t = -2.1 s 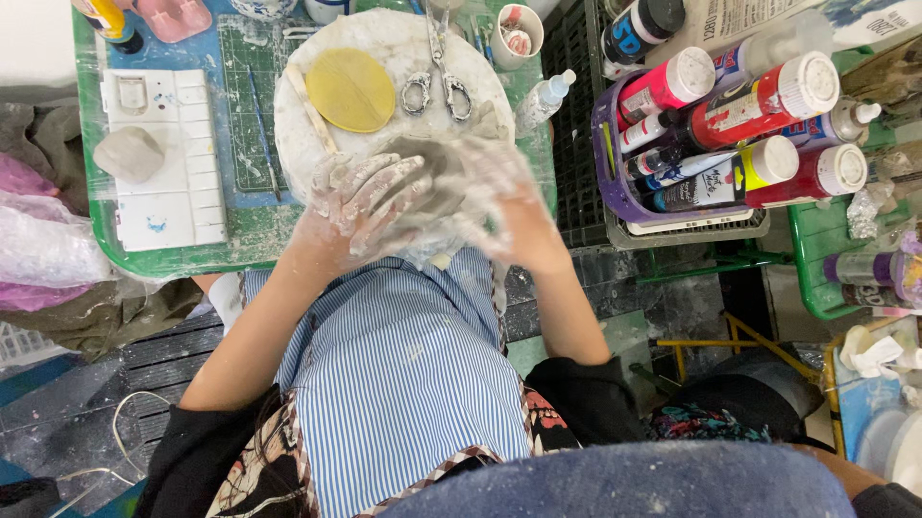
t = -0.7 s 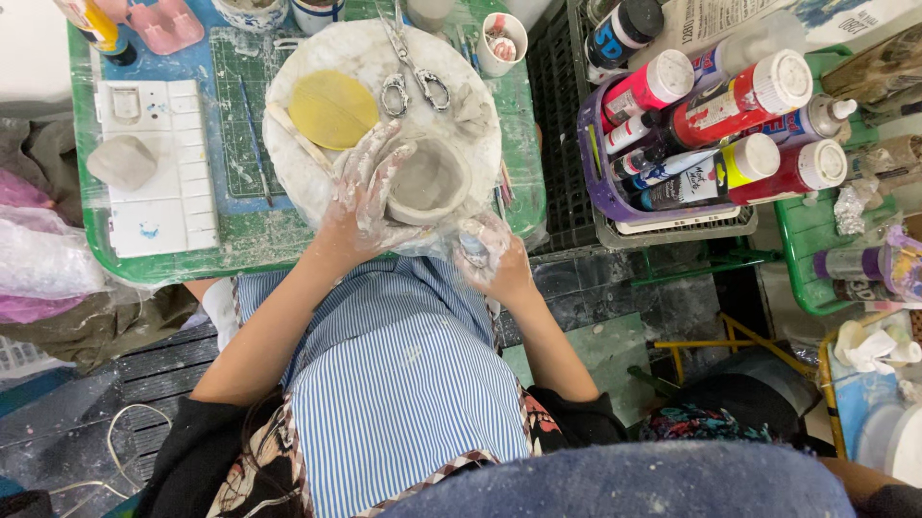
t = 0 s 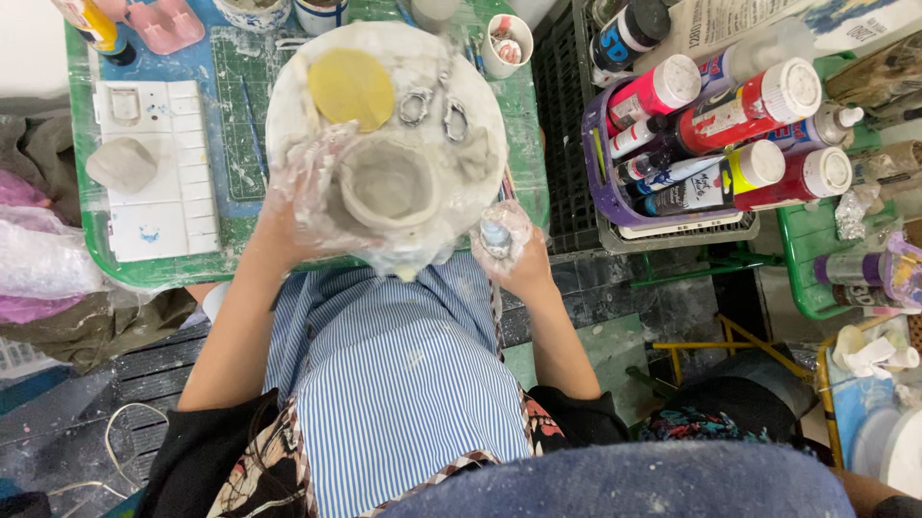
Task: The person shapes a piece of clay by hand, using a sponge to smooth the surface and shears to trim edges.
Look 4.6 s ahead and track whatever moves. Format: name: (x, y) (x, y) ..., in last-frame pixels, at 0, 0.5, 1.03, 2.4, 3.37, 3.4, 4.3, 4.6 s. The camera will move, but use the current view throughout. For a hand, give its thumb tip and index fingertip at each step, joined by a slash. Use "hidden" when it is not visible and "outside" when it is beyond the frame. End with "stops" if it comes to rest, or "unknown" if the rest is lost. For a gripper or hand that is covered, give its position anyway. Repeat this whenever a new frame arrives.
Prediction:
grey clay pot: (388, 184) (325, 135) (334, 67) (440, 60) (447, 57) (447, 57) (469, 80) (477, 84)
small clear spray bottle: (496, 236) (444, 212) (445, 131) (564, 73) stops
left hand: (384, 244)/(348, 138) (366, 200)/(274, 108) (329, 168)/(275, 106) (434, 115)/(431, 60) (444, 125)/(449, 84) (445, 124)/(449, 84) (456, 135)/(465, 100) (457, 135)/(466, 107)
right hand: (471, 237)/(486, 215) (432, 215)/(425, 185) (439, 159)/(447, 107) (538, 125)/(607, 87) (492, 114)/(488, 92) (490, 115)/(488, 92) (513, 135)/(502, 97) (511, 134)/(501, 102)

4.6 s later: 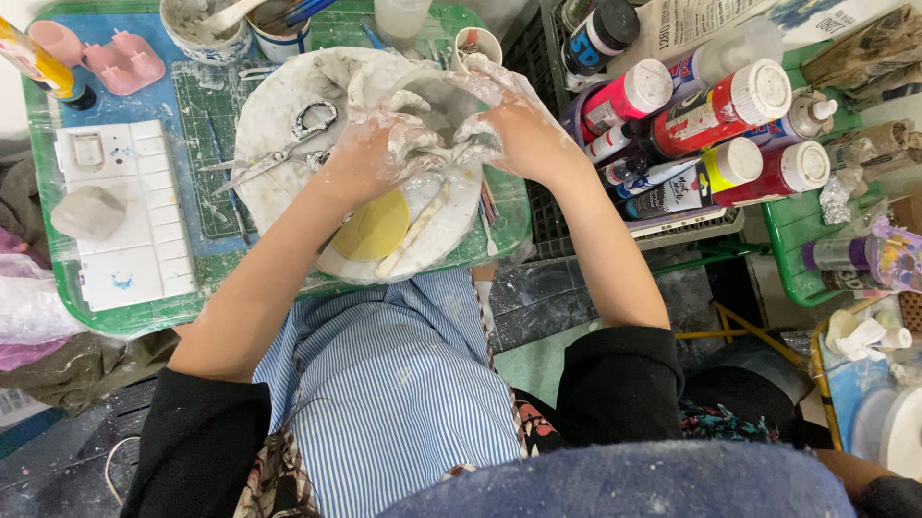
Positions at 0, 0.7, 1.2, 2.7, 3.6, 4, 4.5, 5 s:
grey clay pot: (439, 114) (442, 126) (432, 131) (441, 132) stops
left hand: (425, 164)/(432, 136) (431, 178)/(435, 133) (437, 191)/(435, 153) (442, 194)/(428, 147) (437, 192)/(429, 151) (435, 199)/(434, 153) (440, 199)/(439, 147) (437, 198)/(435, 155)
right hand: (479, 159)/(466, 129) (460, 181)/(465, 138) (450, 180)/(452, 148) (454, 198)/(474, 160) (466, 180)/(449, 141) (468, 180)/(443, 156) (458, 184)/(451, 151) (462, 177)/(443, 154)

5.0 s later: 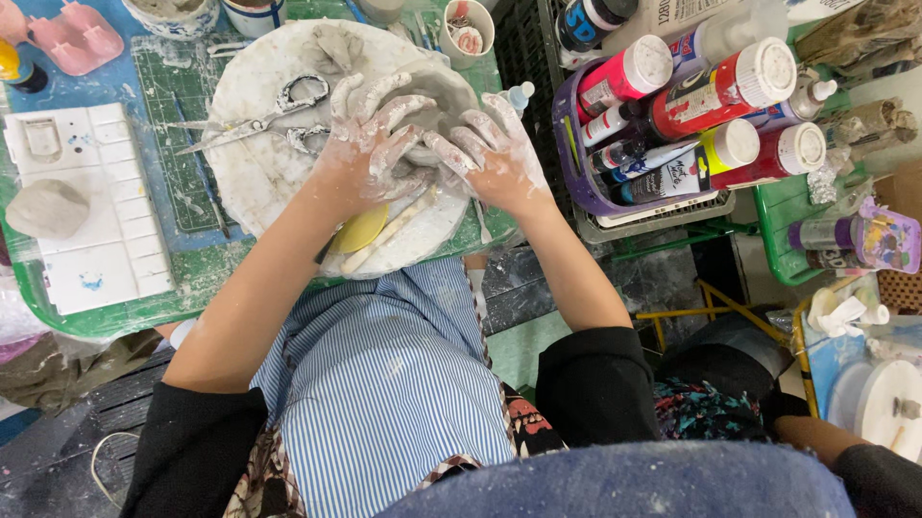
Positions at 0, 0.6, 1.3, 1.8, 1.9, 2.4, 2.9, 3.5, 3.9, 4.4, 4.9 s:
grey clay pot: (432, 115) (429, 113) (444, 104) (442, 105) (445, 105) (448, 106) (445, 107) (432, 92) (416, 78) (382, 74) (382, 74)
left hand: (422, 186)/(420, 141) (419, 175)/(407, 136) (427, 180)/(424, 131) (419, 175)/(422, 133) (415, 179)/(420, 136) (429, 172)/(428, 134) (425, 176)/(420, 140) (424, 174)/(422, 125) (399, 138)/(347, 52) (374, 185)/(317, 110) (164, 237)/(119, 200)
right hand: (448, 163)/(428, 139) (449, 175)/(442, 111) (452, 185)/(494, 156) (444, 172)/(461, 111) (444, 171)/(460, 110) (441, 172)/(465, 111) (441, 170)/(460, 110) (453, 160)/(485, 96) (428, 182)/(450, 145) (425, 186)/(449, 150) (429, 143)/(465, 75)

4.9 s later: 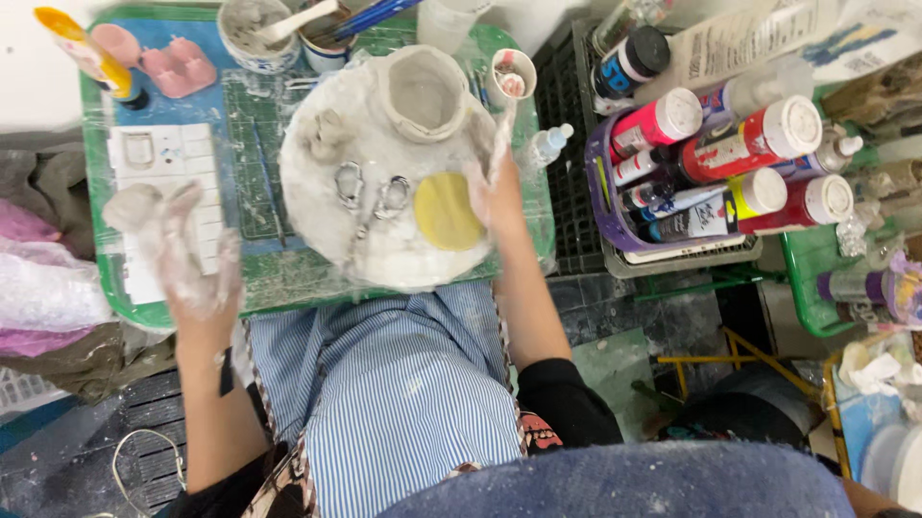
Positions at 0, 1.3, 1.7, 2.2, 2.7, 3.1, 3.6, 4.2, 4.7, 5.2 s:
grey clay pot: (424, 95) (265, 148) (277, 137) (294, 146) (273, 136) (311, 133) (308, 130) (337, 101) stops
metal shears: (366, 216) (366, 216) (366, 216) (366, 216) (366, 216) (366, 216) (366, 216) (366, 216) (400, 205) (447, 251)
pile of clay scraps: (326, 135) (326, 135) (326, 135) (326, 135) (326, 135) (326, 135) (326, 135) (326, 135) (352, 243) (377, 73)
left hand: (231, 231)/(198, 195) (344, 210)/(253, 109) (352, 189)/(236, 90) (338, 185)/(273, 102) (349, 186)/(236, 79) (376, 205)/(267, 106) (365, 205)/(298, 72) (402, 253)/(357, 206) (374, 250)/(352, 205) (413, 265)/(445, 236)
right hand: (469, 162)/(508, 103) (412, 170)/(375, 149) (385, 185)/(407, 114) (365, 190)/(378, 123) (383, 176)/(403, 101) (408, 144)/(406, 91) (417, 153)/(401, 124) (446, 214)/(447, 185) (410, 245)/(412, 191) (471, 287)/(489, 251)

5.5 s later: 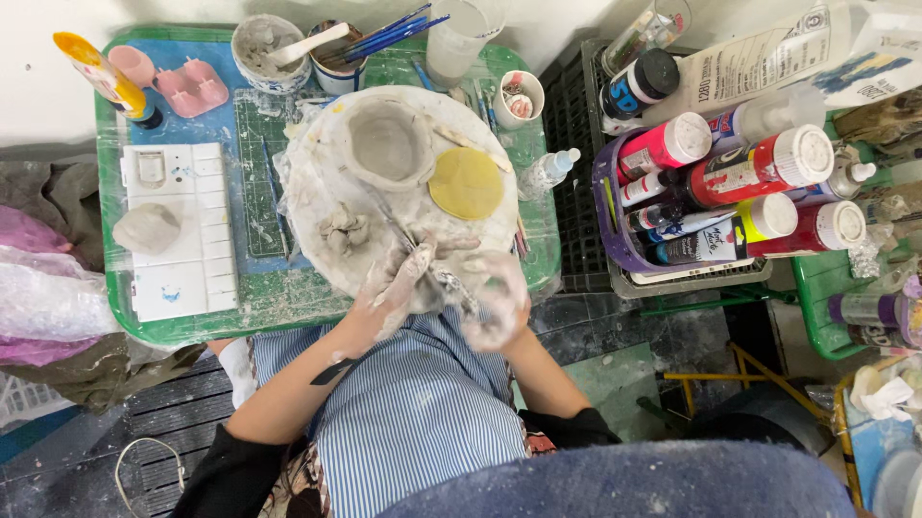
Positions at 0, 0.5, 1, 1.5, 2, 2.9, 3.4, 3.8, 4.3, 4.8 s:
grey clay pot: (388, 144) (388, 144) (388, 144) (388, 144) (468, 164) stops
metal shears: (429, 263) (452, 238) (502, 212) (509, 218) (518, 212) (509, 209) (497, 207) stops
left hand: (424, 258)/(439, 243) (444, 268)/(448, 217) (409, 266)/(415, 226) (384, 229)/(369, 183) (443, 210)/(446, 169) (438, 205)/(435, 165) (440, 206)/(435, 167) (448, 203)/(442, 154) stops
right hand: (454, 300)/(462, 290) (444, 290)/(458, 237) (504, 250)/(511, 204) (548, 253)/(543, 213) (573, 247)/(558, 209) (553, 250)/(541, 217) (531, 247)/(529, 211) (536, 250)/(536, 212) (533, 251)/(534, 217) (537, 254)/(543, 211)

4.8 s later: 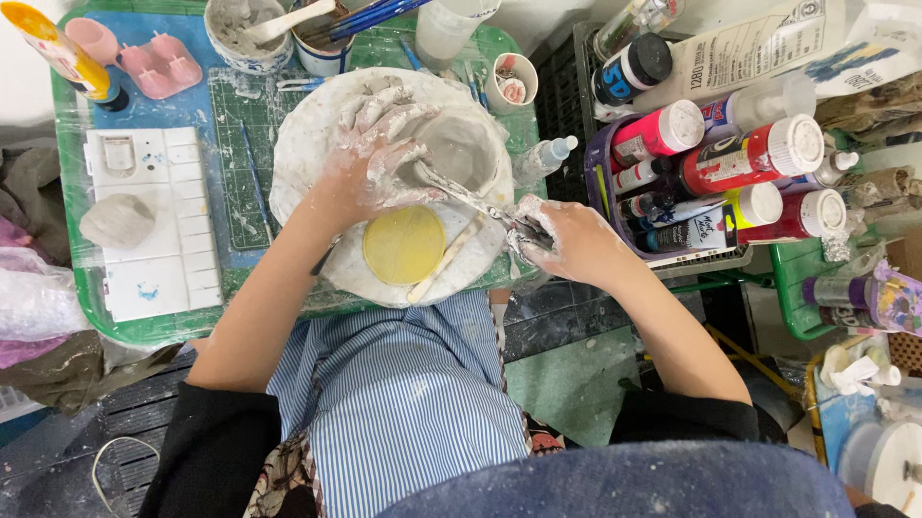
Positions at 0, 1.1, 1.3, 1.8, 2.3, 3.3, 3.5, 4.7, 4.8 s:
metal shears: (487, 207) (488, 203) (546, 165) (516, 194) (463, 209) (379, 251) (330, 237) (340, 232) (340, 232)
left hand: (438, 194)/(423, 144) (436, 194)/(426, 152) (429, 200)/(423, 162) (453, 187)/(450, 166) (388, 194)/(380, 161) (390, 135)/(372, 73) (384, 129)/(378, 71) (329, 218)/(320, 200) (313, 192)/(307, 167)
right hand: (527, 249)/(532, 204) (517, 239)/(522, 212) (554, 210)/(559, 181) (537, 229)/(539, 199) (499, 246)/(500, 216) (413, 264)/(398, 234) (378, 245)/(352, 224) (396, 268)/(429, 205) (399, 261)/(425, 206)

